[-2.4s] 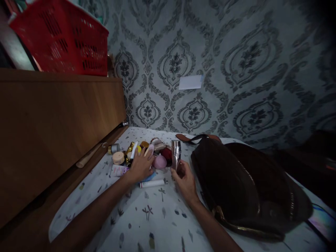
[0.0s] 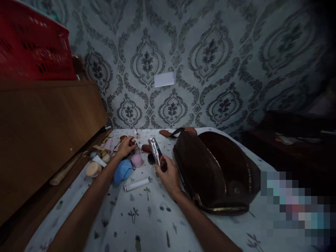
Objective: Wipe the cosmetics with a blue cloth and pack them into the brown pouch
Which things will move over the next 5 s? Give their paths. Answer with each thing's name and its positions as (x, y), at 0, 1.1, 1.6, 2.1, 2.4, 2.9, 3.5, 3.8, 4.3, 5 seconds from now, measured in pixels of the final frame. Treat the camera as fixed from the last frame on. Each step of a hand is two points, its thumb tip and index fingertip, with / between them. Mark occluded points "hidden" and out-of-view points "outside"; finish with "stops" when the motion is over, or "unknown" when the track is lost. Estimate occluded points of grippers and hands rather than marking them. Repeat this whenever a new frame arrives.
shiny silver-pink tube: (157, 153) (153, 155) (151, 153) (149, 157) (147, 159) (145, 162) (145, 162) (145, 162) (145, 162) (150, 160)
blue cloth: (122, 172) (122, 172) (122, 172) (122, 172) (122, 172) (120, 174) (145, 160) (159, 180) (146, 183) (134, 175)
dark red jar with metallic lid: (132, 143) hidden hidden (126, 158) stops
slim white tube: (138, 184) (138, 184) (138, 184) (138, 184) (138, 184) (138, 184) (138, 184) (138, 182) (124, 174) hidden
small clear pinkish bottle: (138, 133) (143, 138) (143, 136) (115, 142) hidden hidden hidden hidden hidden hidden
left hand: (135, 145)/(135, 138) (145, 132)/(143, 129) (146, 130)/(144, 128) (117, 142)/(119, 139) (103, 164)/(102, 167) (88, 176)/(96, 172) (106, 179)/(109, 171) (128, 187)/(133, 181) (142, 191)/(145, 170) (132, 173)/(132, 162)
right hand: (157, 164)/(158, 157) (158, 166)/(157, 159) (158, 165)/(157, 159) (156, 165)/(156, 160) (156, 165)/(155, 161) (120, 185)/(116, 177) (152, 153)/(153, 157) (161, 165)/(160, 170) (152, 174)/(149, 175) (154, 174)/(154, 161)

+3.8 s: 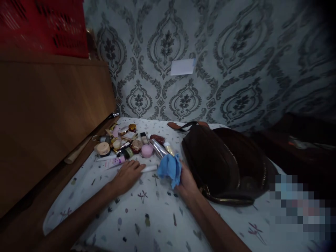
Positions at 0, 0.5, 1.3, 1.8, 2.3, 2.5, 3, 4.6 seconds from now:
shiny silver-pink tube: (159, 148) (159, 148) (164, 150) (160, 168) (158, 173) (161, 173) (163, 167) (168, 165)
blue cloth: (170, 169) (157, 170) (144, 162) (145, 156) (141, 163) (143, 163) (147, 164) (144, 166)
slim white tube: (149, 169) (137, 158) stops
left hand: (139, 172)/(143, 167) (153, 177)/(158, 158) (144, 160)/(144, 150) (153, 153)/(153, 152) (150, 154)/(149, 158) (150, 153)/(149, 155) (152, 158)/(151, 154) (146, 165)/(143, 160)
right hand: (174, 155)/(172, 160) (166, 163)/(161, 163) (165, 163)/(166, 151) (165, 179)/(159, 168) (161, 184)/(156, 173) (162, 186)/(160, 171) (169, 179)/(167, 165) (131, 149)/(131, 147)

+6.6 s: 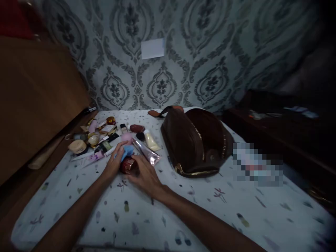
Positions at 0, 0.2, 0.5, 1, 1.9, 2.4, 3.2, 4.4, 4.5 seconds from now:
blue cloth: hidden (121, 152) (126, 160) (123, 158) (120, 157) (119, 160) (119, 158) stops
dark red jar with metallic lid: (128, 165) (129, 163) (132, 165) (128, 167) (128, 166) (126, 167) (131, 161) (136, 160) (136, 159)
right hand: (125, 177)/(129, 157) (128, 172)/(133, 155) (129, 172)/(132, 159) (126, 175)/(129, 158) (126, 174)/(130, 156) (126, 175)/(127, 156) (127, 172)/(132, 151) (131, 167)/(135, 152) (132, 166)/(136, 152)

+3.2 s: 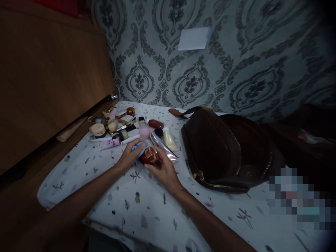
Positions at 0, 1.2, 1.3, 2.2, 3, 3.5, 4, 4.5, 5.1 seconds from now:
blue cloth: (139, 149) (141, 148) (141, 148) (147, 155) (138, 156) (144, 153) (143, 153) (142, 152) (139, 151)
dark red jar with metallic lid: (150, 155) (154, 155) (155, 155) (158, 157) (147, 161) (154, 158) (153, 157) stops
left hand: (146, 143)/(146, 145) (146, 146)/(146, 143) (146, 147)/(145, 146) (152, 156)/(154, 155) (146, 145)/(143, 152) (152, 164)/(154, 144) (152, 163)/(153, 147) (150, 163)/(152, 147) (146, 159)/(149, 146)
right hand: (144, 164)/(152, 145) (149, 161)/(154, 147) (150, 160)/(155, 147) (152, 161)/(155, 147) (145, 169)/(149, 146) (148, 164)/(152, 148) stops

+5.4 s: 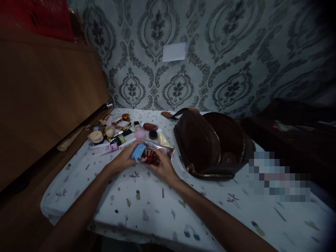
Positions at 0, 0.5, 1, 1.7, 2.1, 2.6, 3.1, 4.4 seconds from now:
left hand: (144, 159)/(146, 145) (144, 161)/(148, 146) (141, 151)/(145, 146) (136, 155)/(145, 151) (136, 155)/(147, 153) (134, 155)/(143, 154) (137, 157)/(147, 155) (137, 156)/(148, 153)
right hand: (146, 163)/(148, 147) (147, 160)/(150, 155) (147, 161)/(149, 151) (145, 160)/(148, 149) (149, 157)/(147, 145) (149, 158)/(146, 149) (148, 157)/(146, 149) (148, 158)/(148, 153)

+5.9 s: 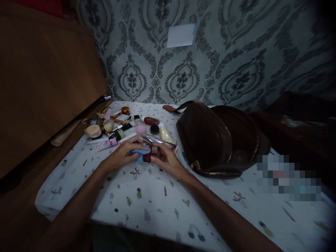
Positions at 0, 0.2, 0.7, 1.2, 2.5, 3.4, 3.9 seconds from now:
blue cloth: (140, 153) (140, 152) (140, 152) (143, 151) (144, 148) (138, 157) (139, 160)
left hand: (140, 153)/(151, 150) (139, 153)/(150, 150) (140, 153)/(152, 152) (141, 155)/(152, 156) (144, 150)/(153, 148) (145, 145)/(141, 153) (149, 143)/(150, 146)
right hand: (150, 157)/(151, 145) (151, 159)/(151, 144) (153, 151)/(152, 148) (154, 147)/(154, 147) (158, 143)/(151, 150) (153, 152)/(154, 140) (148, 161)/(155, 138)

